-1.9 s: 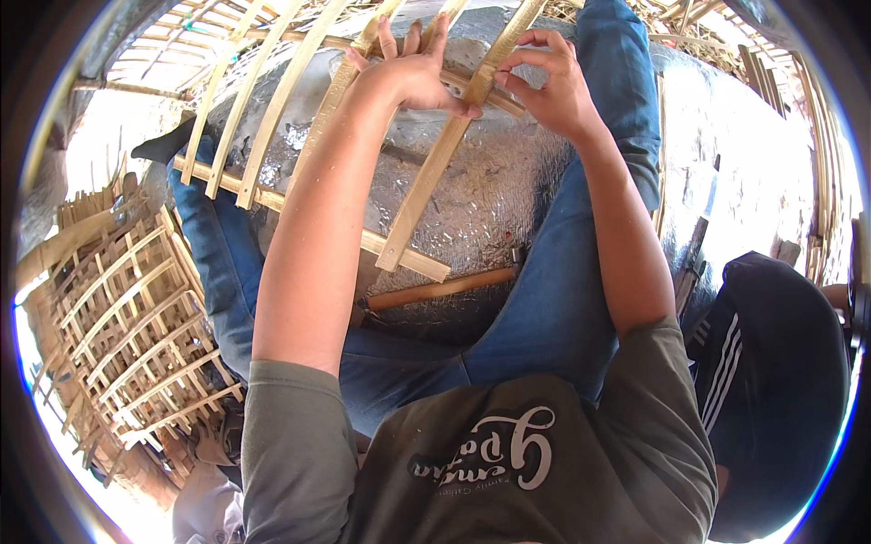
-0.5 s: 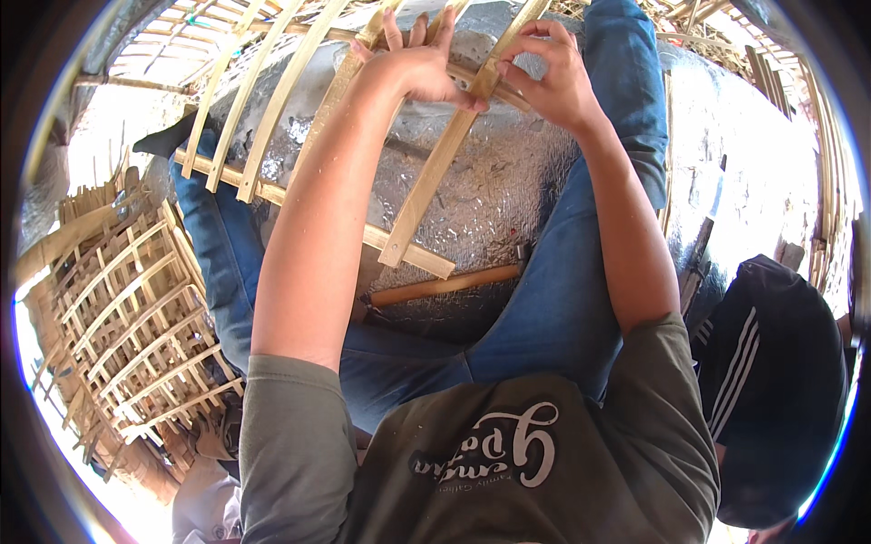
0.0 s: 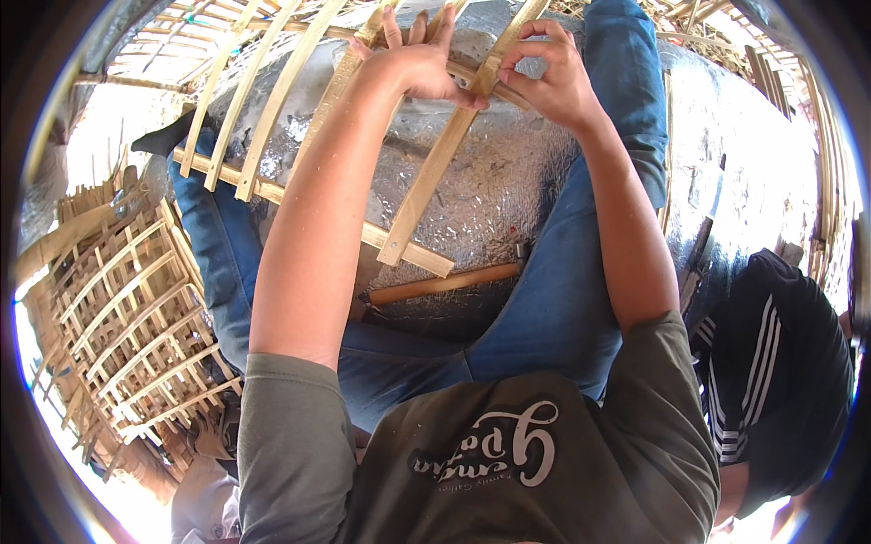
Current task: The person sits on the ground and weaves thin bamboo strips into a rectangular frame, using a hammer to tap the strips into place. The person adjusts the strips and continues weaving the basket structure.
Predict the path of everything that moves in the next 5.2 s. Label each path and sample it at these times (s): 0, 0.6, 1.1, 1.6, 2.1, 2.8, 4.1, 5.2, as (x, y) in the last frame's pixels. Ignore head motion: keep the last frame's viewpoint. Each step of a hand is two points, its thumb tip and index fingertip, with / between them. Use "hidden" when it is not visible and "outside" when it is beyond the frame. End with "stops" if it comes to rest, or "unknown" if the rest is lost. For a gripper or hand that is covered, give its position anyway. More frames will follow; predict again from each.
right hand: (505, 69)/(506, 58) (503, 67)/(504, 56) (509, 64)/(510, 54) (502, 74)/(500, 63) (500, 71)/(502, 54) (504, 59)/(503, 51) (494, 72)/(486, 64) (497, 71)/(489, 62)

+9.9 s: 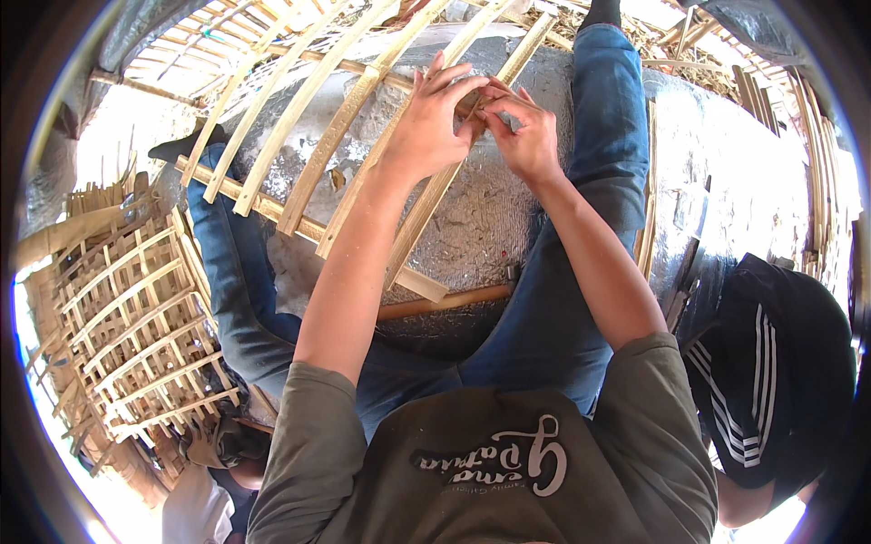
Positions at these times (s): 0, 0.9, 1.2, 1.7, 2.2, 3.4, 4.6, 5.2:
left hand: (475, 121)/(486, 80) (481, 111)/(482, 100) (478, 108)/(478, 101) (476, 107)/(475, 99) (475, 108)/(475, 99) (471, 109)/(476, 102) (467, 102)/(465, 96) (478, 104)/(477, 100)
right hand: (488, 114)/(484, 111) (485, 112)/(488, 111) (484, 116)/(486, 113) (478, 127)/(492, 87) (469, 139)/(488, 91) (468, 139)/(487, 91) (629, 276)/(650, 260) (455, 340)/(460, 297)

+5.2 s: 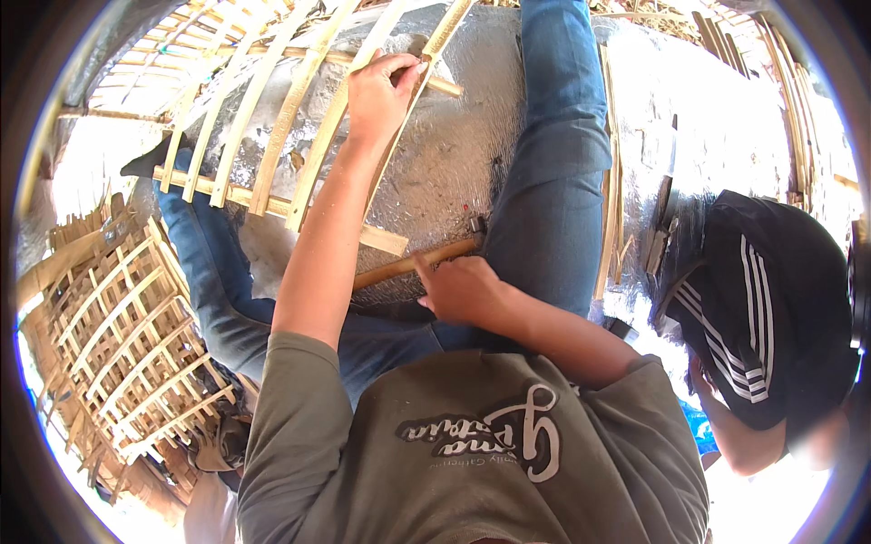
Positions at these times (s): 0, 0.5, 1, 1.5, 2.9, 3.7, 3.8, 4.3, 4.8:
wooden-handled hammer: (419, 261) (425, 256) (447, 220) (489, 207) (468, 76) (467, 76) (475, 66) (475, 72) (498, 77)
right hand: (428, 300)/(428, 257) (429, 274)/(437, 240) (446, 201)/(462, 186) (471, 175)/(481, 157) (486, 99)/(486, 79) (484, 100)/(485, 79) (485, 96)/(487, 74) (488, 96)/(490, 78) (460, 78)/(492, 71)

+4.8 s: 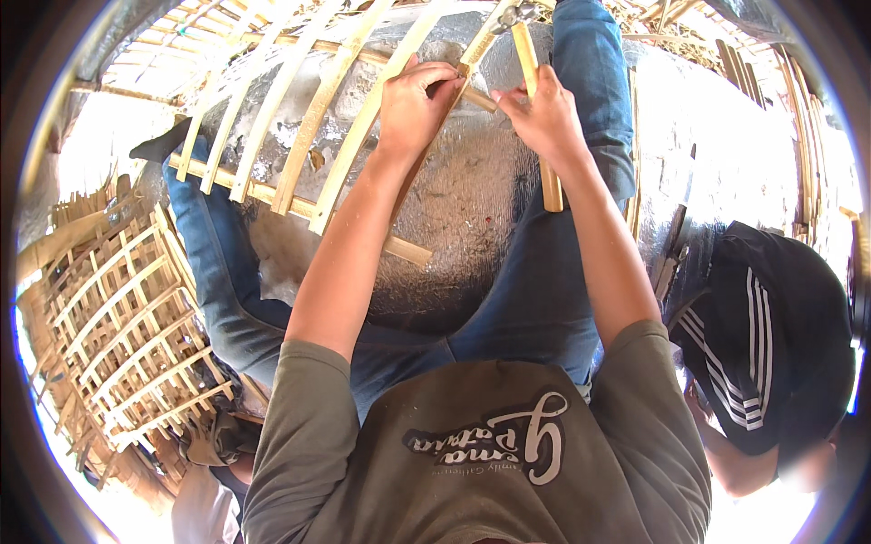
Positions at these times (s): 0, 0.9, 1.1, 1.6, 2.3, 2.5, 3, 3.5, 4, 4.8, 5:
wooden-handled hammer: (533, 95) (520, 104) (525, 95) (527, 84) (522, 93) (525, 94) (522, 99) (524, 95) (536, 66) (517, 72) (525, 66)
left hand: (458, 80)/(454, 75) (447, 94)/(443, 71) (450, 88)/(444, 69) (457, 82)/(450, 66) (458, 86)/(442, 52) (460, 89)/(449, 39) (466, 123)/(476, 44) (472, 114)/(479, 47) (477, 105)/(474, 49) (470, 102)/(473, 51) (470, 99)/(481, 47)
right hand: (496, 93)/(528, 89) (482, 101)/(506, 95) (485, 91)/(510, 87) (487, 81)/(519, 79) (482, 89)/(512, 87) (483, 88)/(512, 88) (484, 91)/(512, 93) (491, 88)/(514, 93) (546, 83)/(557, 91) (525, 95)/(537, 97) (536, 89)/(547, 91)

